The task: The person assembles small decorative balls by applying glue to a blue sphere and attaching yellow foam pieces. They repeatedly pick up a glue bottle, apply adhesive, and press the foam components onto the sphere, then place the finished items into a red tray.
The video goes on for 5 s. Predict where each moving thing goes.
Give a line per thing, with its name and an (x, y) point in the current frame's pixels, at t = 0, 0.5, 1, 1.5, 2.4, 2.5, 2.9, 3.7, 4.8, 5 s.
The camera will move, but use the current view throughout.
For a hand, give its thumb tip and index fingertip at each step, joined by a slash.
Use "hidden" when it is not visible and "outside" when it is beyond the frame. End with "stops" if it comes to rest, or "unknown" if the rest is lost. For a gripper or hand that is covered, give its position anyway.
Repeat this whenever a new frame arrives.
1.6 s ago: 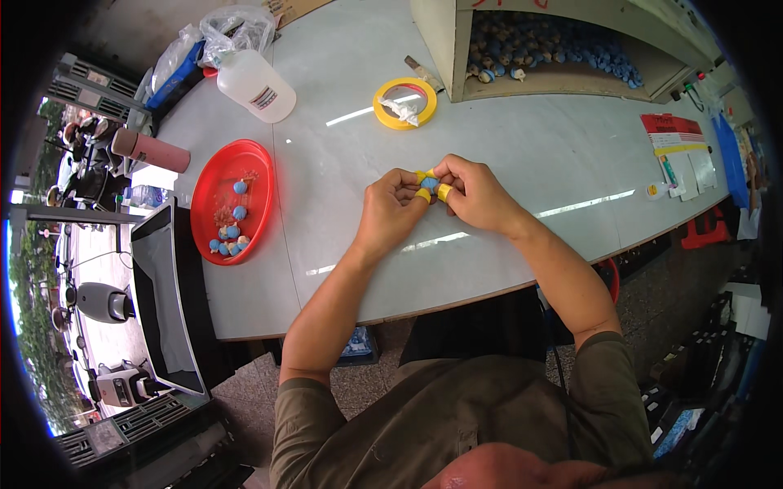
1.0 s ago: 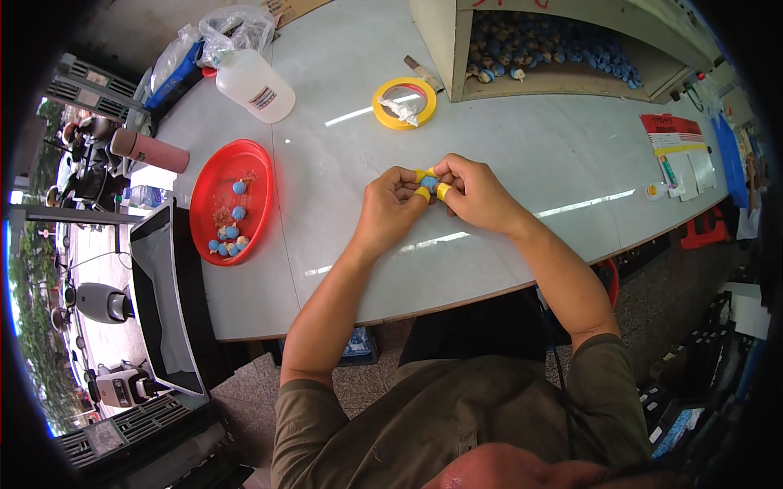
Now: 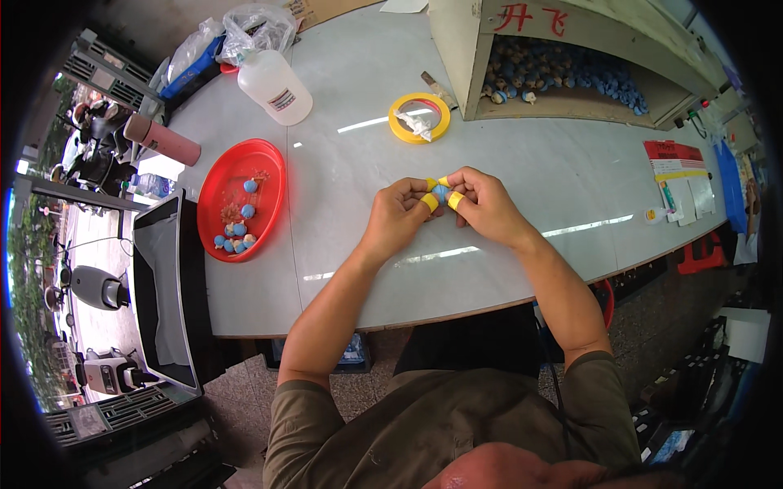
small blue ball-headed figure: (440, 193) (439, 195) (439, 218) (439, 211) (246, 210) (231, 210) stops
small blue ball-headed figure: hidden hidden hidden hidden hidden (526, 98) (489, 147) (454, 214) (467, 236) (465, 239)
small white glue bottle: (656, 215) (656, 215) (656, 215) (656, 215) (656, 215) (656, 215) (656, 215) (656, 215) (511, 253) (509, 255)
left hand: (432, 197)/(434, 188) (427, 183)/(432, 184) (438, 193)/(444, 196) (434, 189)/(442, 190) (260, 196)/(236, 187) (296, 189)/(272, 176) (441, 180)/(431, 166) (458, 215)/(457, 201) (468, 246)/(471, 229) (466, 249)/(468, 233)
right hand: (453, 200)/(444, 190) (437, 208)/(447, 190) (426, 241)/(457, 214) (432, 223)/(456, 204) (539, 121)/(544, 109) (534, 110)/(541, 96) (487, 156)/(495, 142) (638, 232)/(667, 240) (493, 252)/(502, 234) (493, 252)/(503, 237)

